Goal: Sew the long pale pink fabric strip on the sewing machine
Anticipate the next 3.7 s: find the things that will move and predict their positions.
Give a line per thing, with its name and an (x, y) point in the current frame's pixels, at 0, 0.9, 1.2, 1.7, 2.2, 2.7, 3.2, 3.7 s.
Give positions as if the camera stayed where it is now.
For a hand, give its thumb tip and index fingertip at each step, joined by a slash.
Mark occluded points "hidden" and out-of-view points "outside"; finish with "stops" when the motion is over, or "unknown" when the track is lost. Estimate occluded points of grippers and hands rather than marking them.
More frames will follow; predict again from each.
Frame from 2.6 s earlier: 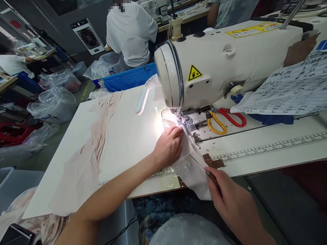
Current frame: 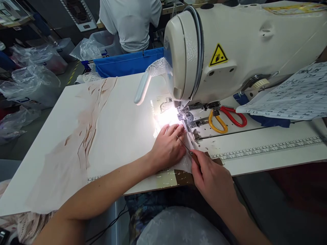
pale pink fabric strip: (185, 151) (189, 139) (188, 139) (185, 134) (174, 120) (169, 117) (166, 113) (163, 120)
wooden-handled awl: (191, 154) (214, 156) (214, 156) (215, 155) (198, 157) (187, 150) (184, 142) (207, 198)
left hand: (183, 143)/(186, 134) (186, 144)/(185, 134) (185, 145)/(185, 134) (184, 145)/(185, 136) (181, 138)/(180, 134) (179, 136)/(179, 134) (175, 131)/(178, 128) (179, 148)/(180, 146)
right hand: (197, 158)/(190, 153) (212, 159)/(206, 155) (212, 160)/(206, 155) (211, 160)/(208, 153) (195, 158)/(189, 152) (183, 148)/(181, 142) (183, 146)/(179, 137) (210, 201)/(206, 204)

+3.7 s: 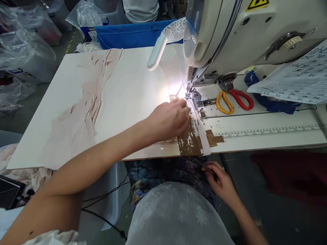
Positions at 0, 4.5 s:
left hand: (189, 118)/(188, 118) (192, 122)/(187, 105)

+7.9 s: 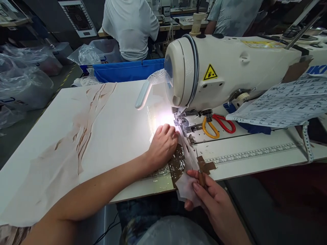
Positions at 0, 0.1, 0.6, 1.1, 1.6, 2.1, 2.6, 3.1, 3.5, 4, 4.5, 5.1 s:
pale pink fabric strip: (189, 161) (189, 161) (187, 162) (188, 160) (189, 162) (191, 161) (197, 165) (192, 154) (188, 149) (184, 145) stops
wooden-handled awl: (201, 174) (201, 173) (201, 182) (204, 176) (211, 192) (216, 193) (220, 196) (216, 189) (199, 152) (190, 140) stops
left hand: (175, 140)/(177, 135) (175, 140)/(176, 135) (176, 138)/(177, 133) (173, 132)/(176, 131) (176, 143)/(179, 137) (177, 144)/(180, 137) (178, 136)/(183, 133) (175, 126)/(181, 129) (179, 125)/(176, 130) (182, 124)/(177, 130) (181, 126)/(177, 129) (179, 126)/(174, 129)
right hand: (193, 178)/(187, 172) (192, 178)/(185, 172) (193, 186)/(186, 179) (196, 181)/(189, 173) (205, 193)/(197, 190) (208, 195)/(202, 190) (216, 204)/(201, 188) (216, 204)/(195, 186) (203, 155)/(194, 147) (194, 142)/(187, 137) stops

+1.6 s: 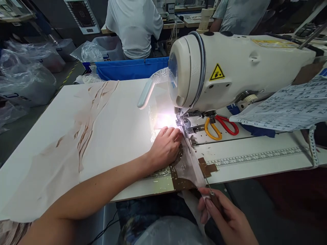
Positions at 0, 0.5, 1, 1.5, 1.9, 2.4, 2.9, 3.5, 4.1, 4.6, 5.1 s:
pale pink fabric strip: (190, 163) (193, 163) (199, 167) (194, 155) (190, 150) (186, 146) (184, 145) (185, 146) (192, 152) (192, 160) (192, 158)
wooden-handled awl: (212, 195) (217, 196) (222, 200) (218, 193) (201, 153) (192, 141) (192, 139) (191, 140) (202, 162) (206, 171) (210, 179)
left hand: (178, 144)/(180, 137) (179, 145)/(181, 138) (180, 136)/(184, 134) (177, 126)/(183, 130) (181, 125)/(177, 130) (185, 125)/(179, 130) (183, 126)/(179, 129) (181, 126)/(176, 129) (182, 132)/(180, 134) (180, 138)/(183, 136) (175, 142)/(184, 136)
right hand: (206, 196)/(198, 192) (209, 198)/(203, 192) (218, 208)/(203, 191) (219, 209)/(197, 189) (205, 157)/(196, 148) (197, 143)/(189, 138) (196, 142)/(189, 137) (196, 142)/(188, 138) (204, 163)/(197, 159) unknown

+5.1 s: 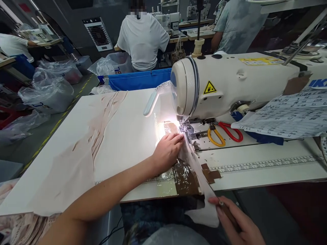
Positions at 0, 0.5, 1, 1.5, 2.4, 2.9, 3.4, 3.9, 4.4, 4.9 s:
pale pink fabric strip: (194, 163) (197, 168) (196, 166) (194, 169) (189, 165) (181, 168) (184, 161) (182, 155) stops
wooden-handled awl: (212, 185) (217, 195) (209, 172) (206, 163) (199, 153) (194, 163) (203, 162) (196, 149) stops
left hand: (178, 147)/(186, 142) (174, 145)/(187, 140) (176, 140)/(186, 141) (178, 140)/(184, 139) (177, 141)/(182, 138) (180, 140)/(179, 140) (180, 133)/(180, 138) (183, 132)/(181, 136) stops

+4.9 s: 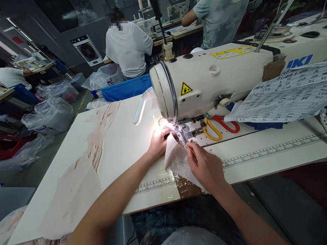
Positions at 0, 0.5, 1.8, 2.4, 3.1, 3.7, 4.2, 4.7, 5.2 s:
pale pink fabric strip: (177, 157) (178, 156) (180, 155) (181, 156) (189, 175) (188, 174) (188, 171) (185, 171) (182, 168)
wooden-handled awl: (189, 148) (189, 147) (189, 146) (191, 143) (208, 183) (202, 175) (198, 169) (191, 164) (187, 161)
left hand: (176, 133)/(176, 138) (178, 133)/(176, 138) (174, 133)/(174, 136) (174, 137)/(178, 140) (179, 148)/(182, 141) (178, 150)/(181, 139) (179, 151)/(182, 141) (180, 153)/(182, 145) (178, 150)/(179, 143)
right hand: (190, 149)/(186, 147) (192, 149)/(187, 147) (192, 148)/(188, 147) (193, 149)/(189, 145) (213, 189)/(205, 180) (207, 181)/(199, 173) (202, 176)/(195, 167) (197, 169)/(190, 163) (193, 166)/(187, 161)

